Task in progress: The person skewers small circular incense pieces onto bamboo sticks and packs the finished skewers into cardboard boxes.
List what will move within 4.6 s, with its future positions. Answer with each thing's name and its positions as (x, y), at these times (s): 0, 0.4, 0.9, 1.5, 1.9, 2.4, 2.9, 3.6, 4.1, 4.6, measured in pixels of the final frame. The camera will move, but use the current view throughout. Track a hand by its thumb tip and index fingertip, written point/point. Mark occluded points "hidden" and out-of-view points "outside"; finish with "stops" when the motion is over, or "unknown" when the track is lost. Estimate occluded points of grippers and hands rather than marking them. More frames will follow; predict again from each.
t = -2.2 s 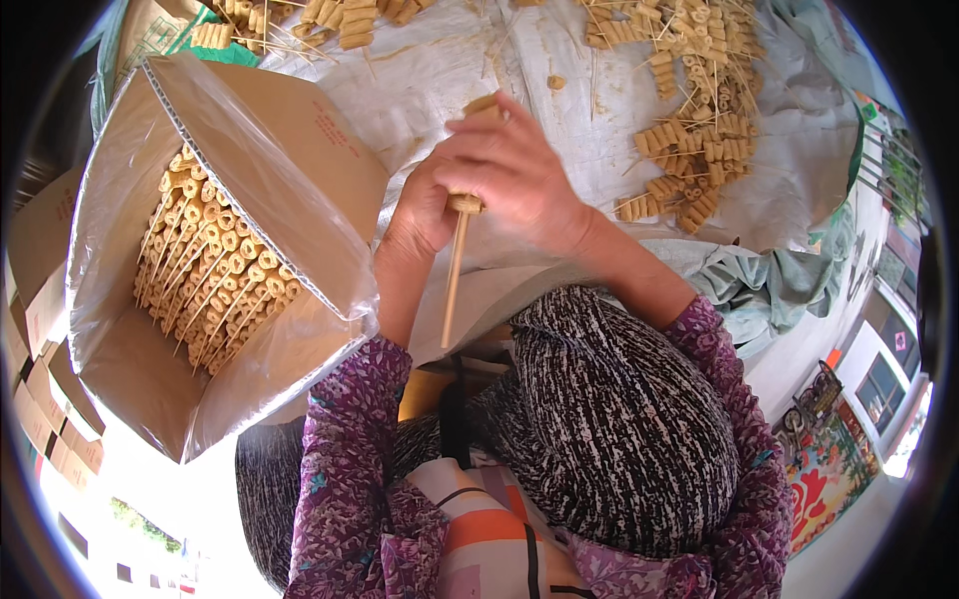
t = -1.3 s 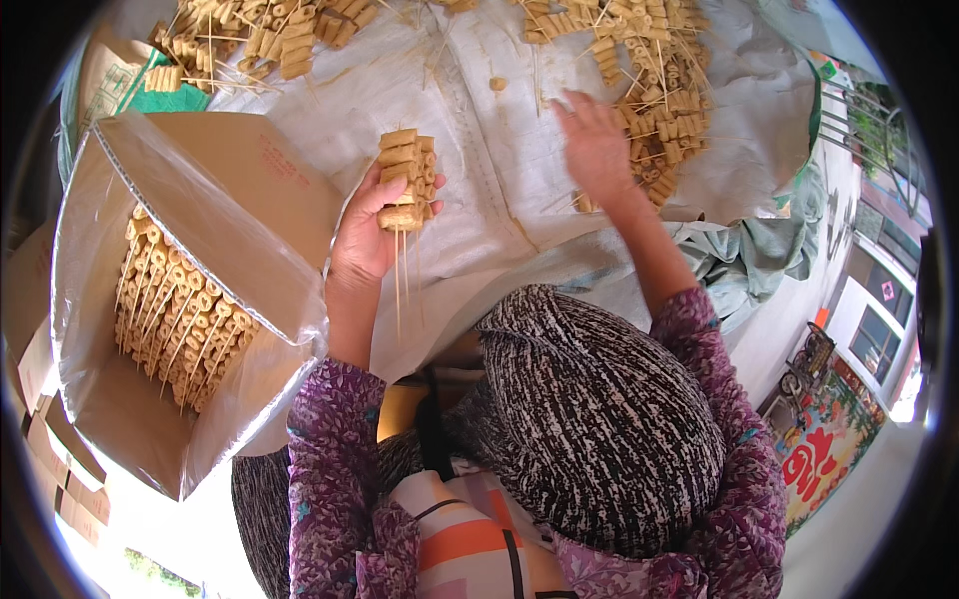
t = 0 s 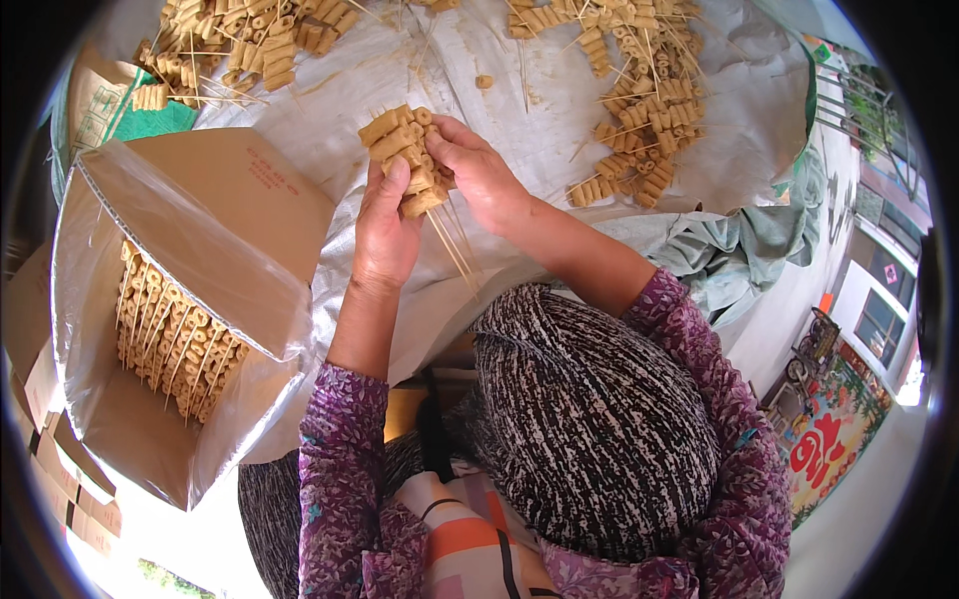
bundle of tan ring skewers: (406, 157) (378, 161) (372, 162) (379, 158) (380, 156) (388, 153) (392, 155) (375, 90) (97, 463) (180, 430)
left hand: (391, 157)/(407, 131) (351, 154)/(377, 130) (333, 161)/(371, 133) (352, 154)/(379, 130) (356, 153)/(378, 127) (358, 155)/(391, 127) (392, 155)/(392, 120) (489, 226)/(308, 117) (192, 491)/(175, 488) (212, 512)/(194, 521)
right hand: (427, 133)/(407, 125) (570, 117)/(573, 102) (570, 117)/(575, 111) (423, 114)/(418, 121) (440, 121)/(434, 121) (427, 120)/(413, 128) (411, 121)/(402, 108) (466, 74)/(403, 42) (134, 472)/(56, 449) (207, 426)/(155, 430)

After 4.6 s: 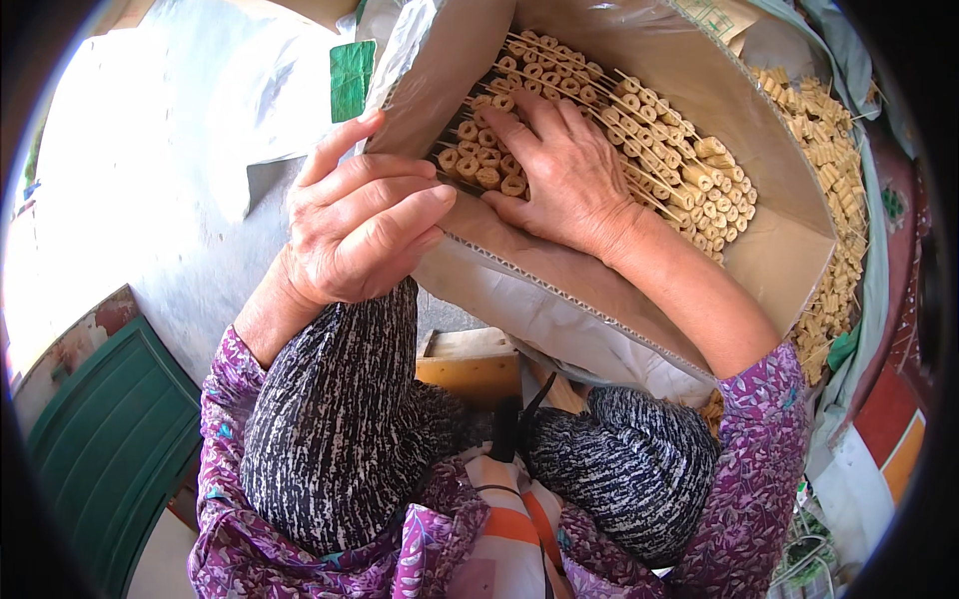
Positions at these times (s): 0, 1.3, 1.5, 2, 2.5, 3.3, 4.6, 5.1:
bundle of tan ring skewers: (491, 150) (529, 170) (525, 154) (504, 142) (498, 149) (523, 152) (537, 153) (510, 153)
left hand: (426, 214)/(449, 190) (524, 159)/(598, 69) (495, 151)/(580, 54) (463, 153)/(526, 84) (460, 160)/(517, 93) (482, 167)/(536, 103) (511, 155)/(528, 130) (481, 161)/(522, 108)
right hand: (498, 190)/(492, 109) (526, 150)/(511, 106) (544, 117)/(519, 94) (668, 213)/(670, 210) (683, 228)/(682, 227) (699, 258)/(678, 233) (679, 250)/(680, 242) (671, 241)/(670, 234)

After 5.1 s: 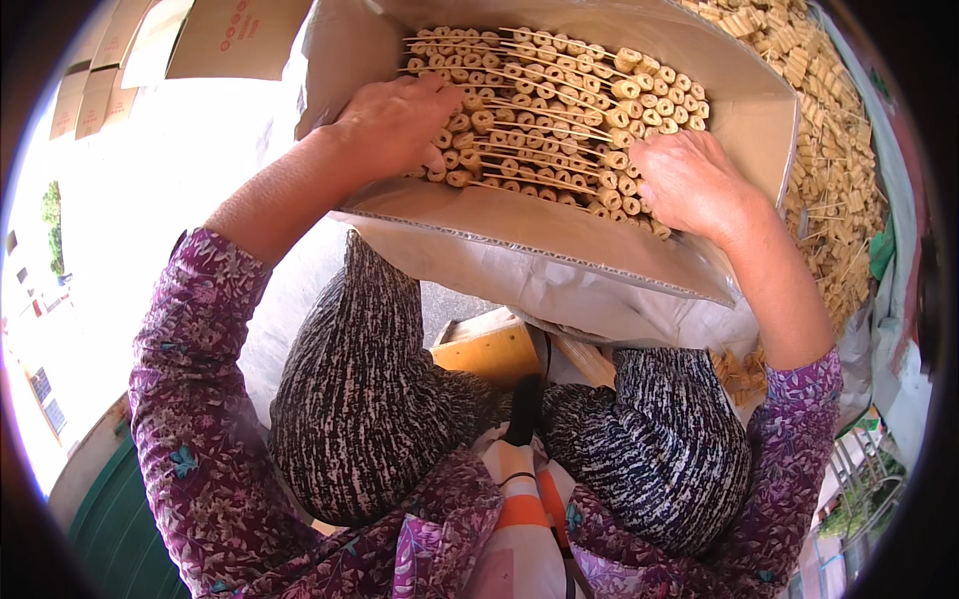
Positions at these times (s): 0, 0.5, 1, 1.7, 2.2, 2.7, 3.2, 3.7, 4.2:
bundle of tan ring skewers: (454, 141) (434, 137) (429, 153) (434, 160) (444, 153) (458, 168) (458, 166) (461, 162) (434, 150)
left hand: (427, 159)/(450, 92) (419, 146)/(435, 78) (449, 131)/(442, 88) (445, 136)/(440, 93) (455, 129)/(448, 90) (467, 128)/(463, 96) (468, 129)/(463, 100) (461, 132)/(468, 92) (437, 128)/(445, 90)
right hand: (661, 181)/(658, 173) (654, 159)/(650, 153) (656, 159)/(657, 138) (657, 165)/(664, 159) (647, 174)/(652, 162) (519, 163)/(524, 162) (510, 168)/(513, 173) (542, 136)/(538, 140) (823, 232)/(822, 193)

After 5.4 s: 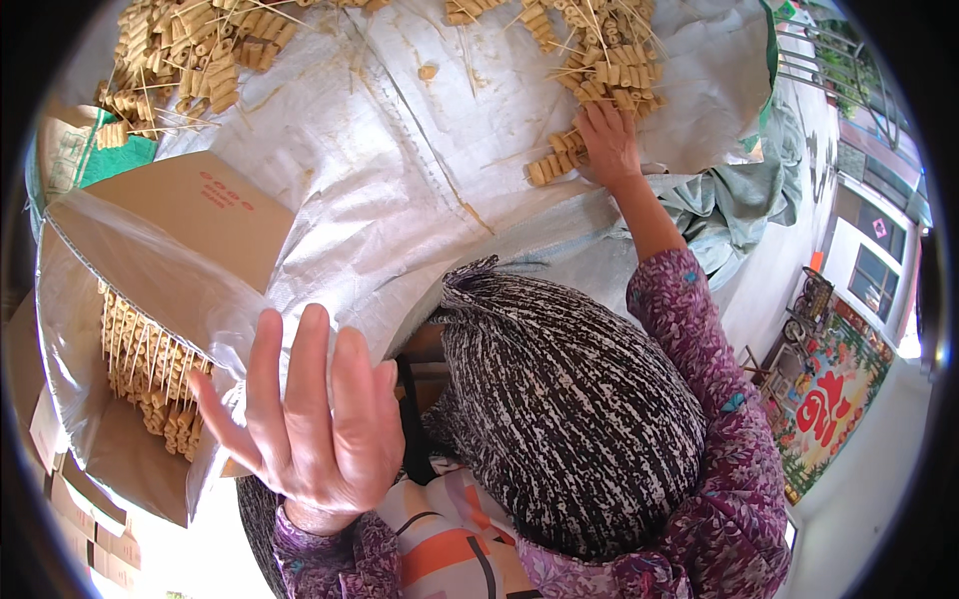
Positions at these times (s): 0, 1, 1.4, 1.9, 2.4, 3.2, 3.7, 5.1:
bundle of tan ring skewers: hidden hidden hidden hidden (362, 176) (365, 138) (316, 155) (338, 153)
single skewer of tan rings: hidden (375, 168) (345, 160) (377, 122) stops
left hand: (372, 366)/(346, 342) (379, 143)/(389, 132) (342, 137)/(350, 126) (352, 149)/(345, 143) (359, 167)/(361, 150) (341, 139)/(344, 118) (303, 145)/(316, 124) (310, 143)/(334, 128)
right hand: (587, 136)/(581, 115) (404, 167)/(394, 161) (418, 179)/(411, 172) (511, 154)/(501, 145) (491, 168)/(478, 154) (368, 188)/(402, 151) (590, 140)/(583, 130) (412, 112)/(411, 106)

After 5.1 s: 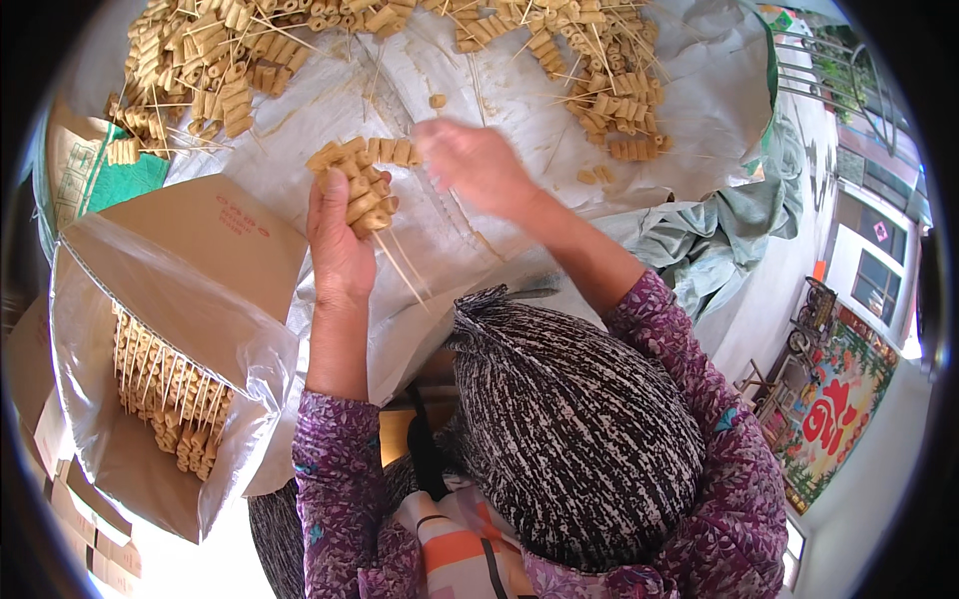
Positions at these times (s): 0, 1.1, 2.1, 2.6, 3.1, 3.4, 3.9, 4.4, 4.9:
bundle of tan ring skewers: (355, 183) (339, 202) (342, 201) (344, 192) (329, 194) (332, 200) (326, 202) (336, 194) (346, 199)
left hand: (329, 173)/(351, 157) (309, 190)/(341, 172) (312, 189)/(339, 170) (309, 188)/(329, 166) (341, 182)/(315, 162) (333, 193)/(321, 169) (323, 200)/(323, 167) (296, 210)/(325, 168) (318, 212)/(336, 173)
right hand: (428, 144)/(426, 136) (462, 223)/(440, 211) (403, 215)/(416, 188) (375, 243)/(392, 198) (376, 239)/(387, 196) (445, 146)/(459, 147) (430, 177)/(425, 163) (387, 206)/(372, 183) (400, 214)/(395, 208)

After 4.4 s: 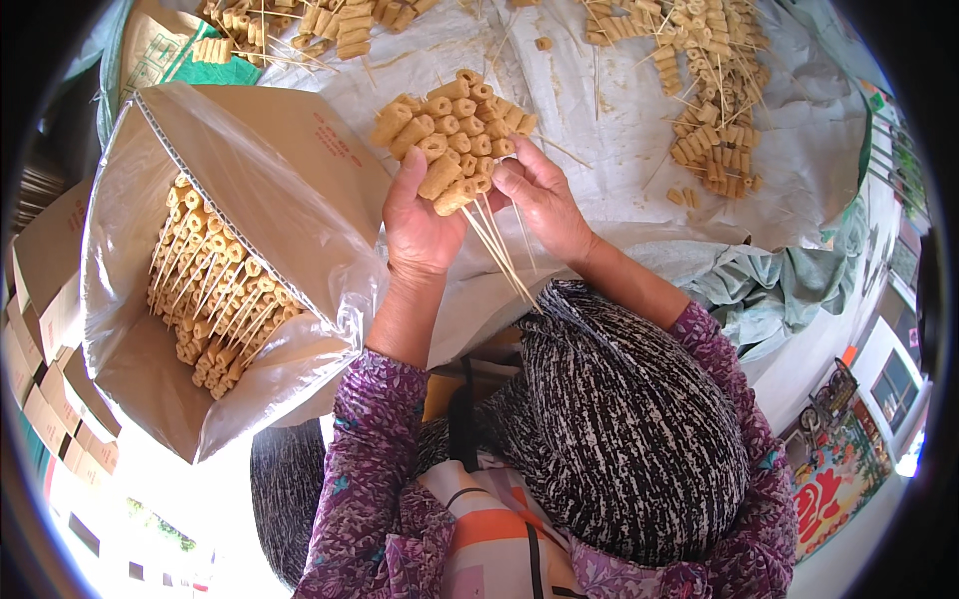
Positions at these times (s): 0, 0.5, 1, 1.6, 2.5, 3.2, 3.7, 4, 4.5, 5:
bundle of tan ring skewers: (448, 142) (455, 151) (456, 154) (492, 150) (525, 76) (48, 359) (134, 330) (148, 313) (150, 328) (153, 323)
left hand: (409, 146)/(440, 114) (433, 153)/(452, 122) (460, 171)/(458, 127) (510, 166)/(494, 116) (533, 127)/(431, 45) (223, 358)/(196, 321) (238, 379)/(199, 341) (244, 376)/(201, 335) (240, 379)/(204, 343) (229, 374)/(181, 337)
right hand: (497, 169)/(483, 142) (502, 181)/(497, 173) (536, 108)/(524, 109) (526, 101)/(506, 82) (574, 102)/(525, 45) (87, 517)/(37, 245) (165, 323)/(110, 333) (174, 296)/(126, 315) (169, 322)/(123, 318) (147, 298)/(128, 296)

